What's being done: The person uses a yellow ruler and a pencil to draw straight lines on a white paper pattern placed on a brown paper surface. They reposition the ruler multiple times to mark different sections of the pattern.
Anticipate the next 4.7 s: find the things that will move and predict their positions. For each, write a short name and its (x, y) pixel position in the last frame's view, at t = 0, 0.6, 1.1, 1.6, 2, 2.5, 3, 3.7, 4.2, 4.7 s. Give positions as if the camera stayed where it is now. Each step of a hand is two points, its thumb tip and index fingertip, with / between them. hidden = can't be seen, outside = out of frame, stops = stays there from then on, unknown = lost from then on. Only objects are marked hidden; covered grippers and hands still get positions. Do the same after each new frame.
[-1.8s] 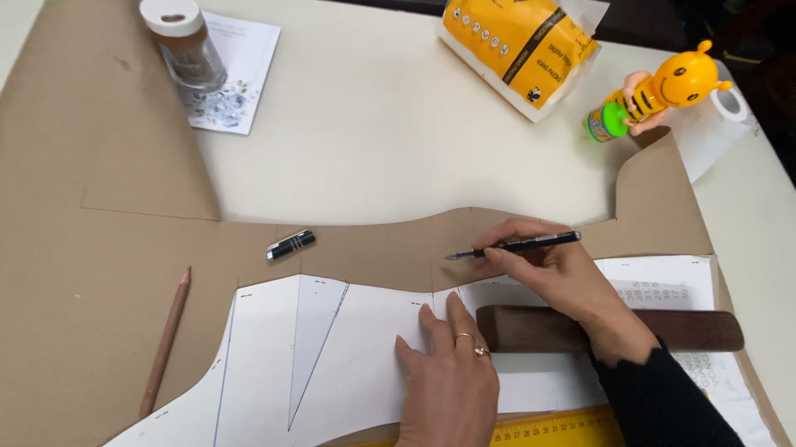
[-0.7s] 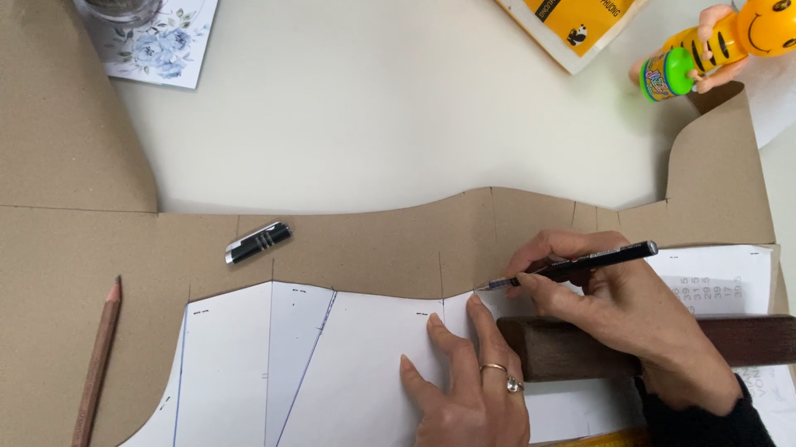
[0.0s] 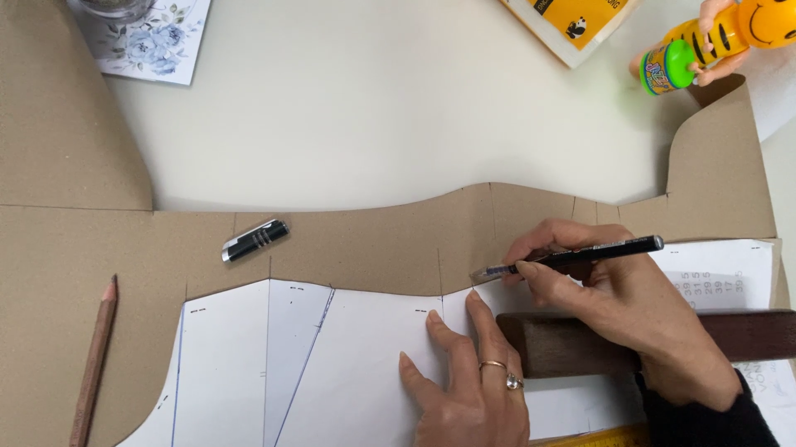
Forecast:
black pen: (570, 258) (567, 260) (570, 255) (570, 255) (600, 218) (600, 222) outside outside (440, 309) (434, 269)
left hand: (492, 364)/(483, 320) (494, 364)/(484, 321) (492, 359)/(484, 320) (491, 363)/(486, 320) (499, 371)/(489, 314) (480, 384)/(480, 325) outside/(487, 415) outside (331, 421)/(353, 347) (354, 378)/(358, 321)
right hand: (515, 264)/(507, 276) (517, 266)/(505, 274) (518, 261)/(506, 269) (516, 259)/(508, 266) (548, 206)/(540, 207) (558, 203)/(548, 189) outside outside (393, 306)/(354, 271) (393, 260)/(381, 258)

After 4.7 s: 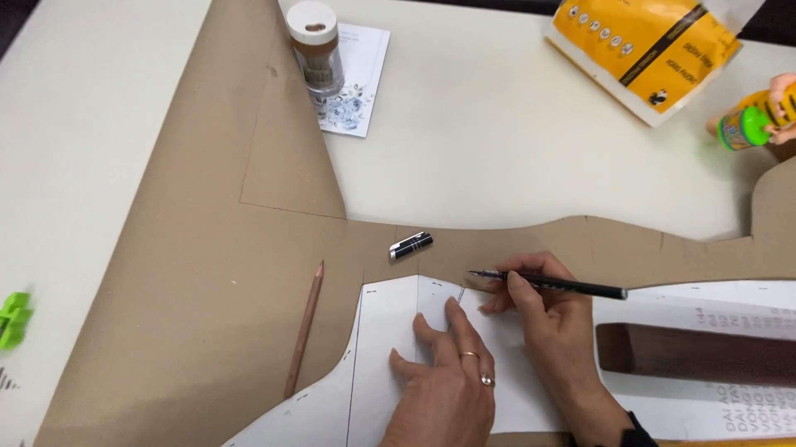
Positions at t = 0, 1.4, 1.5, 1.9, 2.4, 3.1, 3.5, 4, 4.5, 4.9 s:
black pen: (550, 283) (550, 294) (550, 295) (551, 294) (551, 292) (552, 287) (550, 285) (543, 279) (548, 317) outside
left hand: (466, 375)/(467, 328) (476, 344)/(463, 341) (477, 345)/(463, 342) (474, 346)/(465, 344) (475, 345)/(465, 341) (472, 342)/(461, 340) (469, 346)/(462, 338) (476, 368)/(469, 330) outside/(396, 399) outside
right hand: (516, 274)/(503, 272) (508, 290)/(503, 294) (509, 291)/(503, 293) (509, 292)/(503, 292) (507, 288)/(504, 291) (511, 282)/(506, 282) (506, 279)/(503, 280) (500, 271)/(500, 266) (504, 310)/(493, 291) outside

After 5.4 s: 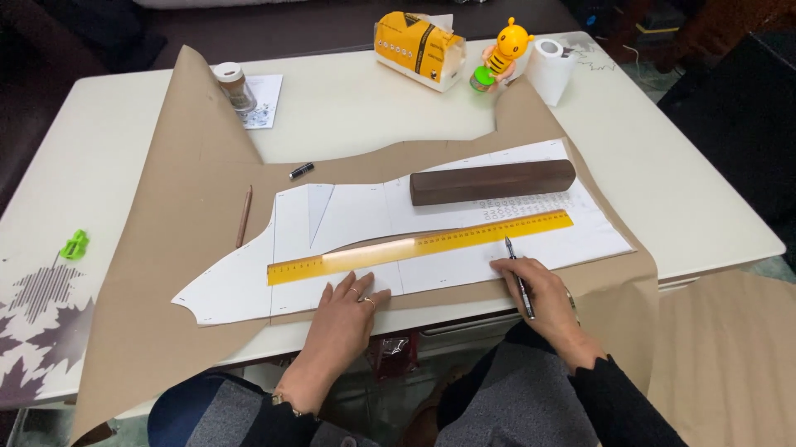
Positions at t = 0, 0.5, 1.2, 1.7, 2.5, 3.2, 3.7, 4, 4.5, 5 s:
black pen: (520, 278) (521, 276) (522, 275) (522, 275) (532, 282) (612, 257) (608, 257) (572, 196) (509, 170) (434, 183)
dark wooden block: (493, 181) (493, 181) (493, 181) (493, 181) (493, 181) (493, 181) (493, 181) (493, 181) (489, 185) (415, 200)
left hand: (366, 315)/(386, 292) (369, 311)/(393, 291) (379, 304)/(393, 295) (382, 306)/(390, 295) (378, 314)/(388, 297) (375, 316)/(387, 297) (471, 273)/(475, 258) (453, 264)/(464, 237) (460, 269)/(474, 237) (462, 267)/(472, 239)
right hand: (509, 281)/(493, 267) (507, 275)/(494, 267) (503, 271)/(495, 265) (506, 272)/(496, 264) (511, 277)/(504, 265) (592, 251)/(578, 238) (580, 252)/(569, 245) (552, 199)/(542, 181) (494, 196)/(487, 168) (422, 211)/(414, 182)

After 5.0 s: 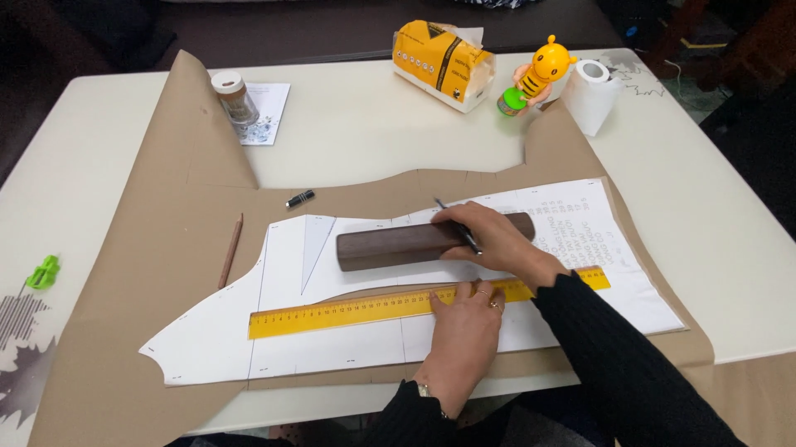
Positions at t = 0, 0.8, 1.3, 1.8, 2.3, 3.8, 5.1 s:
black pen: (459, 226) (596, 278) (604, 300) (619, 293) (619, 292) (575, 320) (597, 391)
dark wooden block: (435, 241) (361, 245) stops
yellow ruler: (429, 302) (429, 302) (426, 298) (415, 299) (425, 192) (545, 273) (542, 266)
left hand: (485, 324)/(497, 290) (396, 321)/(393, 301) (386, 316)/(389, 295) (381, 303)/(384, 304) (447, 146)/(410, 141) (549, 248)/(529, 212) (548, 248)/(525, 215)
right hand: (443, 257)/(435, 222) (574, 274)/(560, 263) (582, 303)/(575, 282) (571, 307)/(610, 263) (593, 304)/(608, 266) (542, 336)/(556, 299) (557, 392)/(583, 362)

